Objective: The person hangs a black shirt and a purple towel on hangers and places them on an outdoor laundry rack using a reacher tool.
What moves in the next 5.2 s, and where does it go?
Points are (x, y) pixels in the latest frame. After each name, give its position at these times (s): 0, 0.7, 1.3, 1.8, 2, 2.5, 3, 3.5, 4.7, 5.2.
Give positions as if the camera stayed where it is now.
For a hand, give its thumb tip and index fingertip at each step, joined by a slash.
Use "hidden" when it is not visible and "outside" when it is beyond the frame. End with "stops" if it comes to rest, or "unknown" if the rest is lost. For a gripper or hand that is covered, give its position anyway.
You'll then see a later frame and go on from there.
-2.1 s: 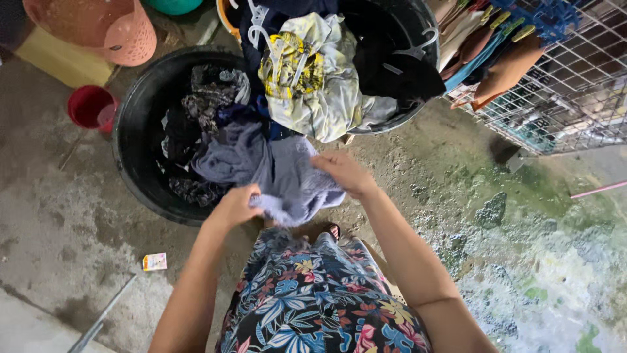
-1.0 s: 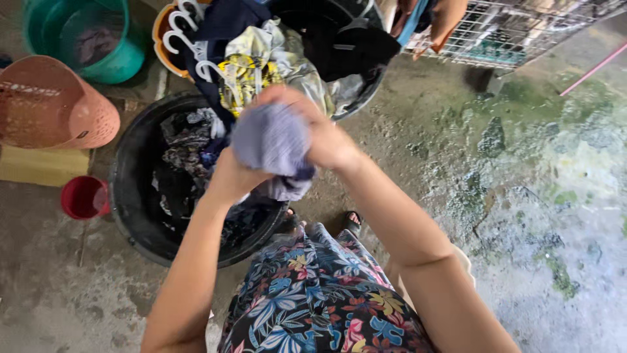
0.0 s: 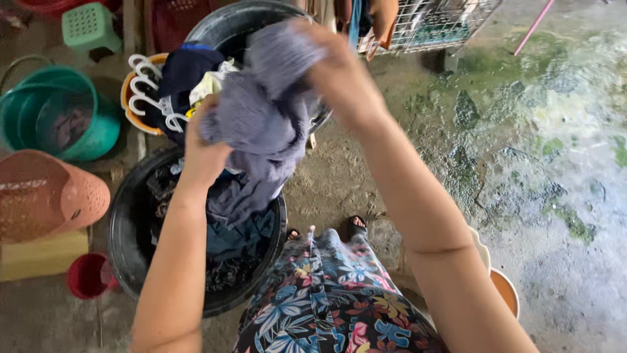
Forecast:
purple towel: (260, 118) (254, 139) (281, 116) (366, 102) (518, 97) (560, 124) outside outside outside outside
left hand: (239, 124)/(227, 98) (159, 125)/(150, 106) (261, 105)/(250, 87) (281, 207)/(246, 141) (311, 184)/(300, 163) (409, 107)/(410, 89) (392, 38)/(404, 18) outside outside outside
right hand: (306, 62)/(287, 28) (361, 103)/(358, 101) (326, 118)/(316, 111) (365, 100)/(365, 85) (529, 76)/(505, 46) outside outside outside outside outside

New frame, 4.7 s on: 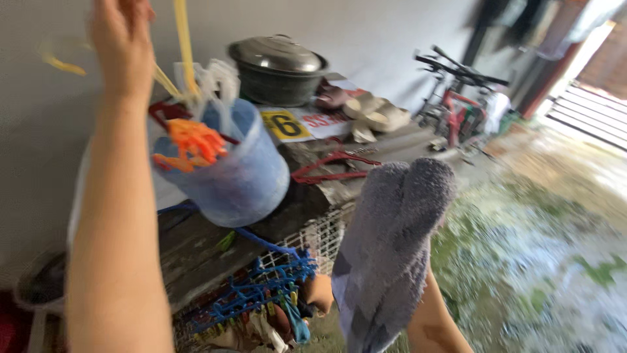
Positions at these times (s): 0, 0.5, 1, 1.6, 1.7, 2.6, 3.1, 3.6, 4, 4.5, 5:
purple towel: (390, 245) (554, 313) outside outside outside outside outside outside outside outside outside
pale yellow plastic hanger: (162, 59) (616, 234) (556, 352) hidden hidden outside outside outside outside outside outside
left hand: outside/(146, 3) outside/(617, 231) outside unknown
right hand: (402, 200)/(390, 197) (575, 312)/(552, 297) outside outside outside outside outside outside outside outside outside

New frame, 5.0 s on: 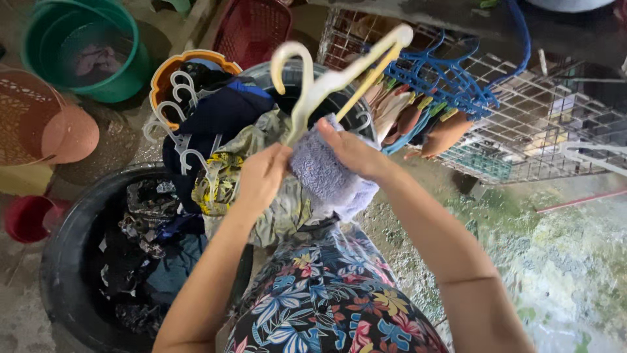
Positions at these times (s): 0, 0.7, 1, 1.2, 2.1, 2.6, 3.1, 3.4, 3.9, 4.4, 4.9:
purple towel: (331, 175) (329, 176) (325, 178) (320, 190) (331, 180) (322, 188) (352, 210) (420, 248) (504, 319) (473, 290) (441, 271)
pale yellow plastic hanger: (318, 93) (318, 97) (306, 114) (316, 128) (310, 145) (300, 162) (382, 166) (493, 189) (611, 279) (623, 276) (539, 271)
left hand: (287, 148)/(290, 157) (264, 182)/(264, 173) (280, 193)/(277, 186) (281, 202)/(275, 195) (281, 219)/(278, 212) (279, 219)/(276, 211) (363, 186)/(366, 179) (473, 209)/(472, 194) outside/(587, 274) (617, 299)/(595, 267) (539, 292)/(533, 260)
right hand: (320, 127)/(317, 145) (353, 155)/(369, 141) (335, 164)/(360, 131) (309, 170)/(310, 162) (319, 166)/(316, 162) (295, 190)/(307, 195) (349, 193)/(355, 197) (398, 197)/(404, 193) (513, 253)/(537, 238) (521, 236)/(512, 226) (466, 253)/(453, 231)

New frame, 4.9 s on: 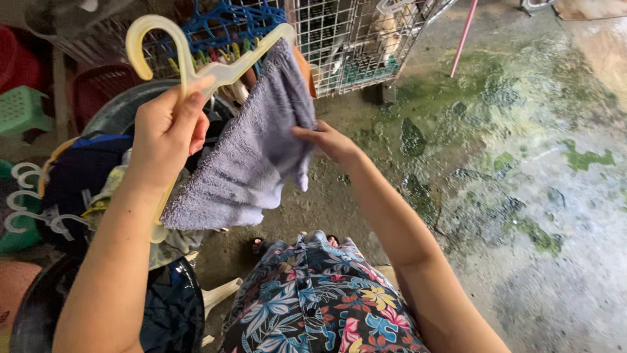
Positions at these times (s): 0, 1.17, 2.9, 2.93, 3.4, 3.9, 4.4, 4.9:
purple towel: (250, 152) (258, 147) (300, 121) (296, 120) (372, 111) (401, 116) (500, 86) (545, 65)
pale yellow plastic hanger: (206, 80) (227, 74) (334, 52) (331, 59) (387, 64) (450, 69) (577, 25) outside
left hand: (202, 94)/(217, 79) (219, 91)/(231, 80) (297, 156)/(300, 132) (295, 165)/(295, 136) (330, 218)/(357, 167) (349, 142)/(360, 95) (421, 74)/(428, 54) (483, 47)/(493, 48)
right hand: (296, 130)/(299, 125) (315, 125)/(312, 108) (346, 38)/(312, 52) (338, 30)/(305, 47) unknown

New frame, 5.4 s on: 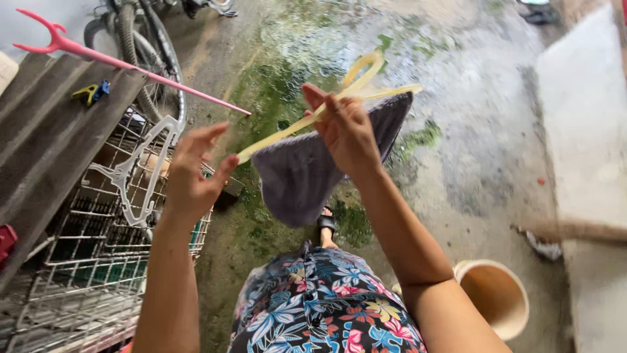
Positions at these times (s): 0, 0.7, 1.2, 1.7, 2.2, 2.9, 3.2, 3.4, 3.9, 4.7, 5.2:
purple towel: (313, 162) (236, 102) (203, 128) (251, 51) outside outside outside outside outside outside outside
pale yellow plastic hanger: (338, 103) (220, 99) (189, 106) (232, 46) outside outside outside outside outside outside outside
pink forked reacher pole: (137, 72) (137, 72) (132, 72) outside outside outside outside outside outside outside outside
left hand: (243, 164)/(230, 130) (220, 114)/(221, 115) (187, 116)/(191, 124) (223, 52)/(223, 52) outside outside outside outside outside outside outside
right hand: (337, 96)/(329, 116) (263, 65)/(248, 86) (76, 79)/(68, 65) outside outside outside outside outside outside outside outside

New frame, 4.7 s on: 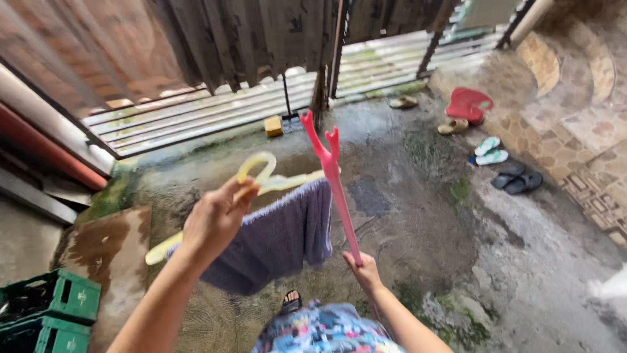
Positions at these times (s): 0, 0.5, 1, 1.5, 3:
purple towel: (269, 235) (286, 93) (285, 11) outside outside
pale yellow plastic hanger: (263, 184) (291, 43) outside outside hidden
pink forked reacher pole: (343, 211) (347, 117) (306, 74) (283, 53) outside
left hand: (253, 192)/(253, 183) (281, 43)/(283, 43) outside outside outside
right hand: (338, 253)/(340, 260) (329, 154)/(333, 165) (301, 110)/(309, 118) (273, 102)/(276, 106) (99, 100)/(114, 109)

